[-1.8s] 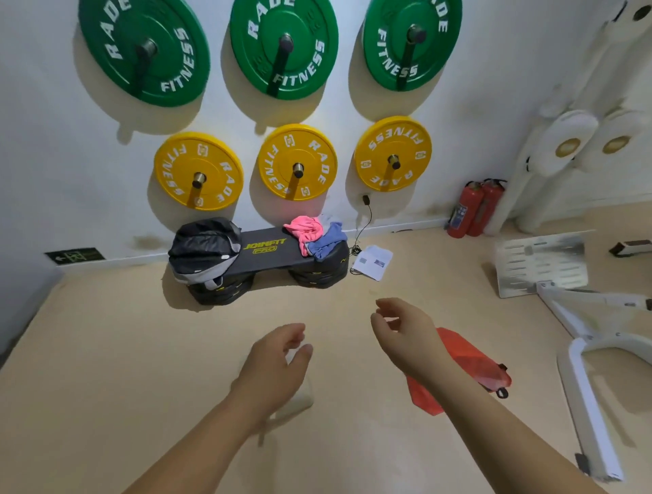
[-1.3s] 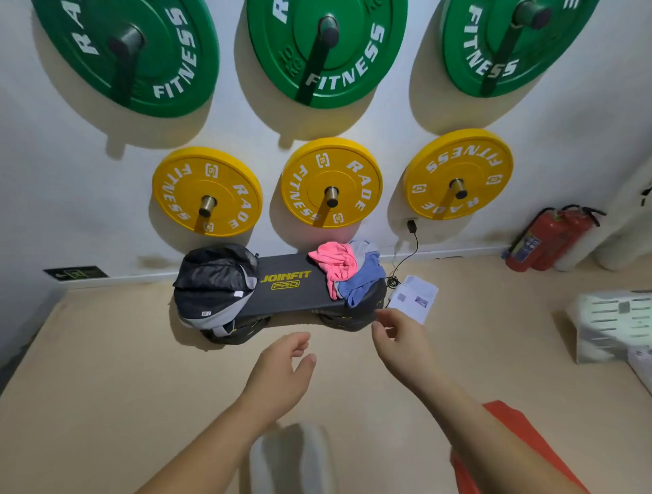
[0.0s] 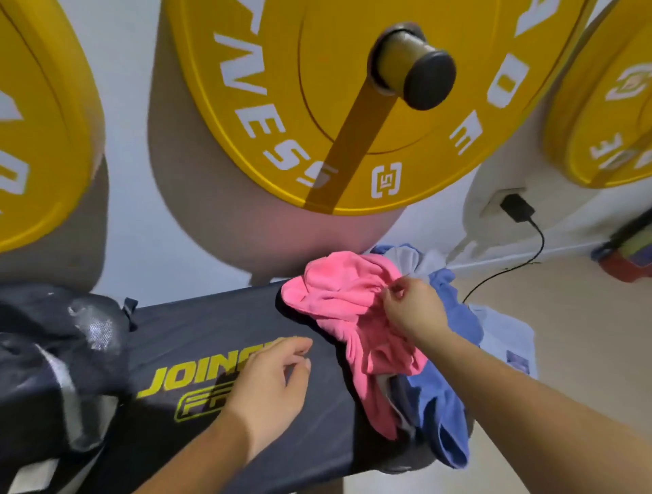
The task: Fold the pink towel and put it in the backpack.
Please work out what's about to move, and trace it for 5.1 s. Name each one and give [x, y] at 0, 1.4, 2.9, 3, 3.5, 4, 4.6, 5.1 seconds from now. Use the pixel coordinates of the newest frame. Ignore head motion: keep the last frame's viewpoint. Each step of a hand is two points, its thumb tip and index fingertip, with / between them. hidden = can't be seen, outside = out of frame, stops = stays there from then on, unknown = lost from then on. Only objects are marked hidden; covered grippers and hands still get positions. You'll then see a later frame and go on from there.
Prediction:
pink towel: [365, 311] [276, 488] [242, 476] [229, 487] outside outside outside [193, 493]
left hand: [302, 362]/[311, 342] outside/[154, 461] [102, 420]/[90, 458] [146, 445]/[137, 482] [214, 465]/[225, 466] [211, 478]/[252, 488] [168, 480]/[203, 491] [41, 399]/[64, 418]
right hand: [389, 294]/[390, 304] [364, 343]/[420, 382] [281, 423]/[312, 428] [270, 437]/[283, 427] outside/[218, 475] [227, 493]/[248, 457] outside [294, 474]/[327, 442]

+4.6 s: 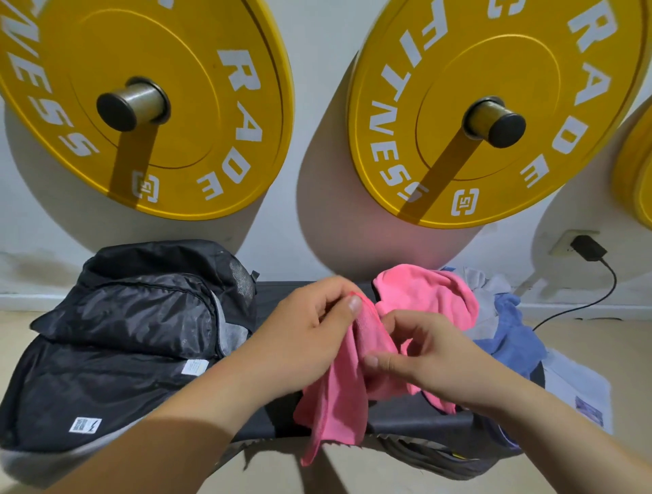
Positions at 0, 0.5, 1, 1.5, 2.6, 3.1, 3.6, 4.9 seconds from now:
pink towel: [344, 377] [327, 362] [346, 333] [341, 336] [359, 317] [376, 347] [370, 348] [347, 360]
left hand: [357, 296]/[370, 310] [276, 269]/[281, 284] [260, 255]/[274, 258] [276, 269]/[288, 272] [257, 248]/[274, 244] [282, 264]/[288, 283] [277, 269]/[278, 292] [355, 299]/[365, 298]
right hand: [365, 358]/[376, 352] [395, 361]/[416, 351] [440, 317]/[445, 310] [454, 326]/[448, 313] [487, 273]/[477, 281] [490, 268]/[488, 297] [467, 275]/[452, 299] [400, 324]/[406, 275]

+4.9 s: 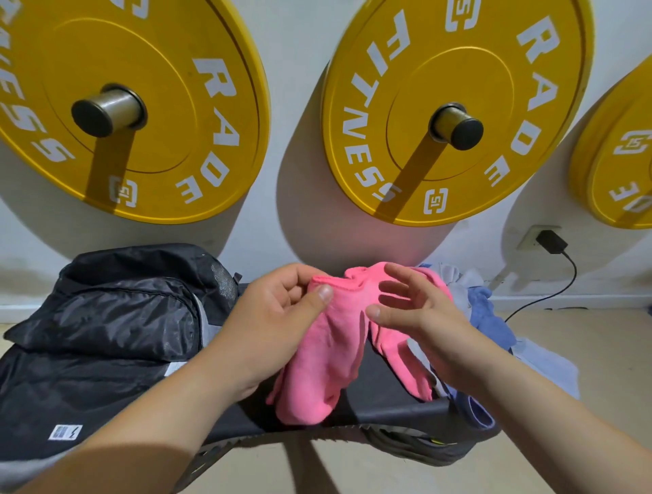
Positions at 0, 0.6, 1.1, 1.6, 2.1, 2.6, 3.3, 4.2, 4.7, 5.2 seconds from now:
pink towel: [321, 348] [352, 351] [347, 358] [337, 384] [319, 345] [308, 338] [303, 364] [317, 275] [317, 360] [313, 370]
left hand: [327, 292]/[336, 291] [313, 318]/[320, 312] [325, 321]/[320, 317] [342, 345]/[342, 333] [286, 281]/[278, 289] [258, 285]/[240, 300] [338, 335]/[339, 329] [292, 302]/[299, 296] [273, 410]/[293, 410] [272, 416]/[275, 418]
right hand: [370, 314]/[378, 270] [375, 287]/[377, 290] [381, 285]/[380, 288] [339, 323]/[345, 327] [373, 387]/[391, 386] [391, 355]/[382, 343] [351, 368]/[342, 328] [357, 307]/[347, 301] [336, 419]/[339, 420] [317, 411]/[325, 428]

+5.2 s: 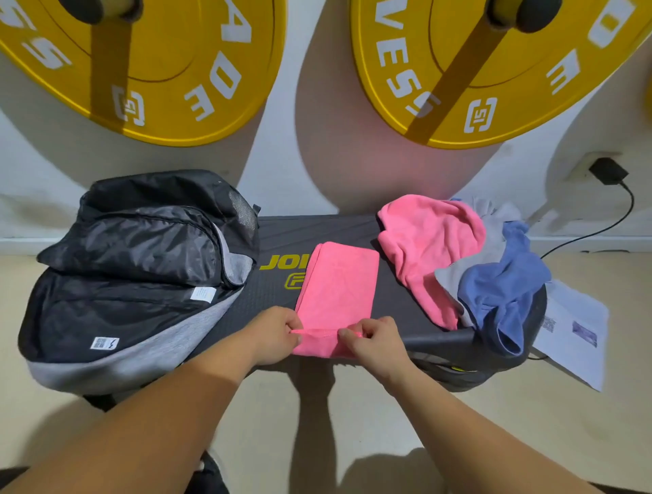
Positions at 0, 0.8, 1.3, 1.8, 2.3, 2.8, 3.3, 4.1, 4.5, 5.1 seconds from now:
pink towel: [336, 297] [328, 262] [335, 291] [336, 288] [335, 290] [338, 290] [336, 287] [335, 282] [325, 286] [323, 280]
left hand: [296, 338]/[299, 340] [296, 290]/[297, 292] [287, 324]/[290, 333] [295, 341]/[301, 341] [303, 334]/[312, 331] [299, 337]/[304, 337] [306, 322]/[310, 322] [306, 312]/[315, 305] [298, 305]/[298, 301] [306, 303]/[309, 291]
right hand: [340, 335]/[349, 350] [330, 278]/[345, 280] [344, 337]/[352, 349] [350, 352]/[341, 341] [351, 339]/[351, 339] [354, 336]/[358, 334] [355, 325]/[360, 325] [361, 320]/[368, 318] [354, 296]/[362, 300] [348, 305]/[352, 293]

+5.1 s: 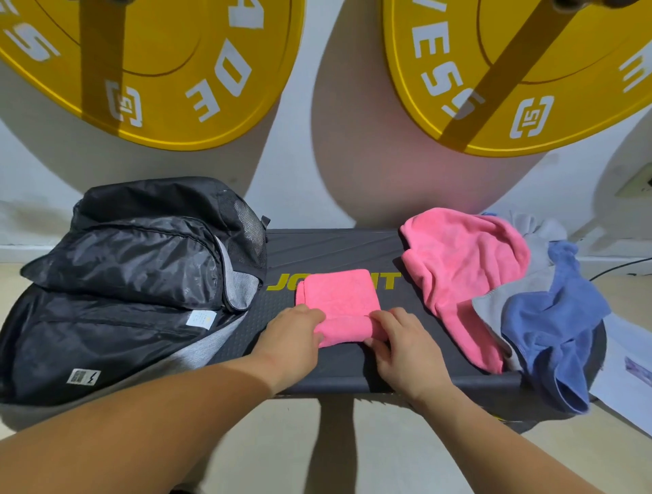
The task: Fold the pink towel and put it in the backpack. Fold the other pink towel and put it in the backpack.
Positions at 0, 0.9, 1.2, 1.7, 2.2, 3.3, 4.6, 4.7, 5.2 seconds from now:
pink towel: [339, 306] [349, 316] [347, 323] [353, 313] [335, 315] [171, 322] [214, 319] stops
left hand: [319, 333]/[323, 319] [324, 348]/[334, 329] [324, 330]/[330, 327] [340, 328]/[336, 318] [338, 328]/[320, 315] [155, 328]/[148, 302] [196, 320]/[195, 307] [204, 310]/[205, 299] [436, 291]/[440, 284]
right hand: [368, 337]/[373, 323] [364, 328]/[374, 317] [367, 309]/[379, 315] [366, 295]/[374, 302] [341, 291]/[351, 295] [200, 298]/[214, 279] [226, 277]/[220, 265] [245, 273]/[238, 259] [486, 269]/[483, 265]

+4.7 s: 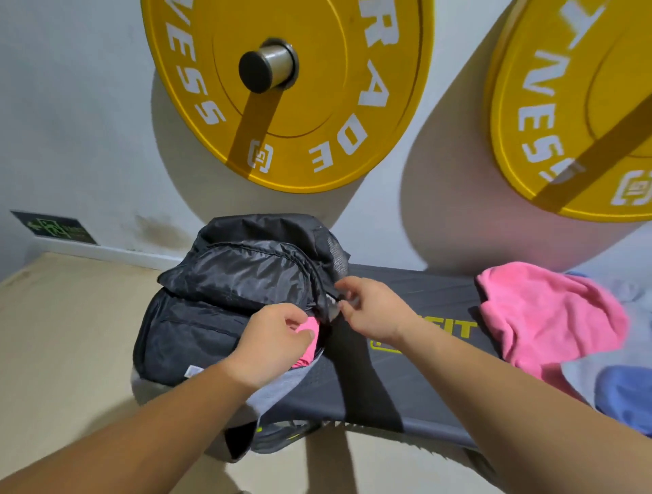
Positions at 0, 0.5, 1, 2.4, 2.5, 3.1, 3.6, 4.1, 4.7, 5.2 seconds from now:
pink towel: [545, 318] [543, 326] [592, 329] [530, 309] [529, 310] [538, 305] [572, 435] [528, 406] [535, 413] [506, 394]
light grey cloth: [621, 341] [621, 341] [620, 361] [632, 330] [631, 326] outside stops
left hand: [307, 332]/[308, 323] [537, 352]/[542, 345] [528, 369]/[535, 361] [484, 357]/[489, 348] [483, 357]/[488, 348] [466, 346]/[473, 334] [531, 341]/[566, 300] [453, 366]/[429, 362] [487, 330]/[522, 330] [450, 289]/[457, 294]
right hand: [342, 304]/[335, 290] [586, 336]/[581, 331] [617, 358]/[629, 367] [529, 333]/[536, 340] [532, 333]/[537, 341] [541, 305]/[531, 309] [547, 281]/[602, 310] [607, 290]/[598, 308] [514, 300]/[500, 309] [521, 336]/[517, 345]

